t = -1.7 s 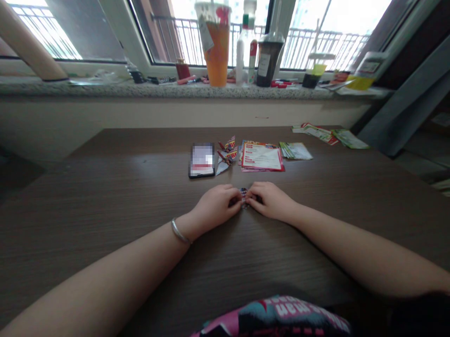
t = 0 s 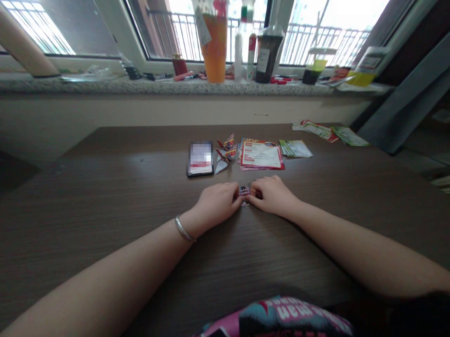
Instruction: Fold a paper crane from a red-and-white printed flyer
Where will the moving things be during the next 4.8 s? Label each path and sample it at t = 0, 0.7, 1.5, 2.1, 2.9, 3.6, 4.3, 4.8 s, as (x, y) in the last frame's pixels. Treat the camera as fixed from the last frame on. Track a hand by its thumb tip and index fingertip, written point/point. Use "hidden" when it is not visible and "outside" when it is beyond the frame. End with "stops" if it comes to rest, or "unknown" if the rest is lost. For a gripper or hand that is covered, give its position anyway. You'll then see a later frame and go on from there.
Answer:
left hand: (243, 197)/(235, 198) (238, 199)/(236, 197) (237, 205)/(245, 199) (235, 204)/(240, 201) (233, 207)/(231, 209) (236, 209)/(235, 208) (240, 210)/(243, 203) (241, 205)/(241, 200)
right hand: (247, 197)/(255, 199) (248, 198)/(255, 200) (252, 200)/(251, 200) (254, 203)/(255, 204) (256, 204)/(251, 205) (256, 203)/(253, 205) (258, 191)/(251, 191) (257, 200)/(254, 203)

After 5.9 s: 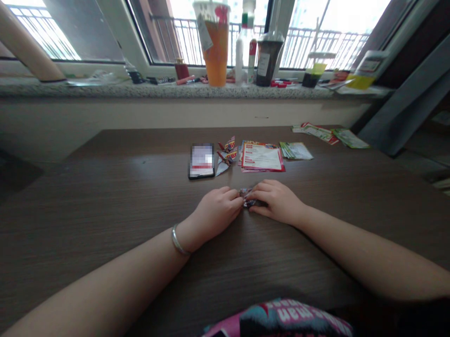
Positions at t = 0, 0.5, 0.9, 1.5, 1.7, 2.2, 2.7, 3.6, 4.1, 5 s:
right hand: (250, 210)/(248, 201) (250, 209)/(246, 201) (249, 206)/(248, 204) (249, 203)/(252, 204) (251, 202)/(255, 203) (250, 200)/(256, 202) (250, 198)/(257, 200) (250, 200)/(258, 202) (252, 200)/(255, 199) (259, 206)/(257, 208)

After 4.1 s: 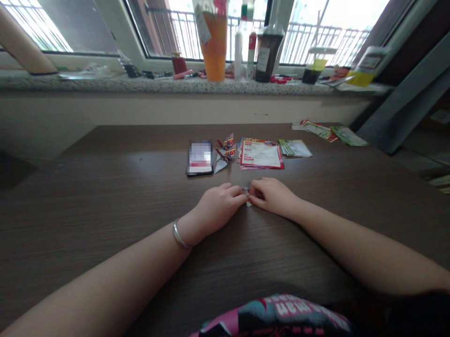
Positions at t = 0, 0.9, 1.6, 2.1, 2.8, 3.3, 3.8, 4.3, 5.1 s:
left hand: (239, 202)/(242, 202) (237, 206)/(242, 206) (236, 208)/(240, 206) (234, 208)/(238, 205) (233, 208)/(229, 212) (238, 208)/(240, 203) (240, 208)/(240, 206) (241, 204)/(242, 201) (242, 204)/(244, 187)
right hand: (250, 198)/(253, 197) (257, 204)/(256, 206) (258, 204)/(255, 206) (258, 203)/(256, 205) (260, 204)/(257, 206) (256, 203)/(259, 205) (254, 196)/(252, 192) (250, 202)/(246, 192) (253, 203)/(249, 188)

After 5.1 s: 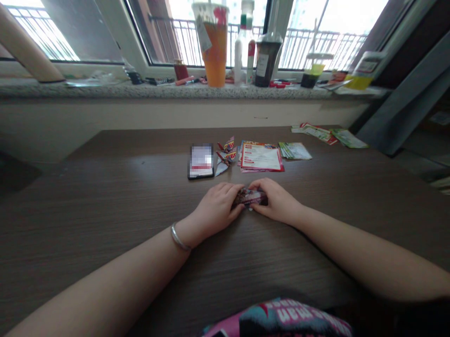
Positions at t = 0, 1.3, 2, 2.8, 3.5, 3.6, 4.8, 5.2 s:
left hand: (243, 206)/(244, 189) (237, 204)/(242, 203) (243, 208)/(243, 207) stops
right hand: (253, 205)/(249, 191) (252, 204)/(250, 202) (251, 207)/(252, 207) (256, 208)/(256, 209) (251, 211)/(253, 210) (251, 211)/(253, 209) (251, 206)/(252, 205) (250, 206)/(252, 205)

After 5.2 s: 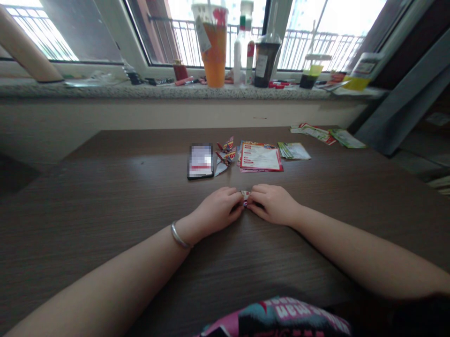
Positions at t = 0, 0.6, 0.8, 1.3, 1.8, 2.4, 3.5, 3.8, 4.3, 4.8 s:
left hand: (243, 207)/(242, 207) (243, 206)/(237, 208) (243, 206)/(237, 208) (242, 202)/(236, 205) (241, 202)/(235, 205) (242, 203)/(235, 206) (241, 207)/(243, 208) (239, 209)/(244, 207) (236, 210)/(239, 210) (234, 210)/(235, 213)

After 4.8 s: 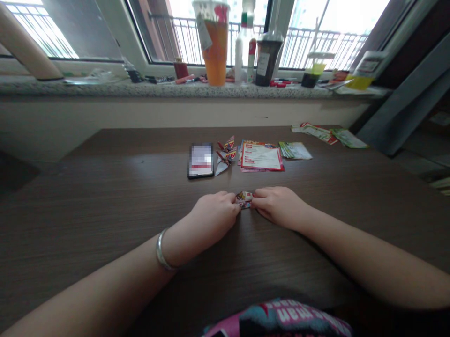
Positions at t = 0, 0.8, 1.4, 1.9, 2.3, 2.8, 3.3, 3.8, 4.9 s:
left hand: (235, 210)/(235, 214) (232, 211)/(231, 214) (232, 213)/(235, 217) (239, 211)/(246, 206) (237, 209)/(246, 207) (236, 205)/(240, 207) (243, 208)/(246, 205) (244, 206)/(243, 201) (242, 206)/(239, 207)
right hand: (256, 207)/(255, 208) (260, 207)/(258, 210) (263, 206)/(256, 210) (259, 191)/(255, 192) (260, 195)/(254, 196) (260, 197)/(251, 198) (258, 198)/(250, 196) (255, 205)/(249, 204) (249, 207)/(250, 207)

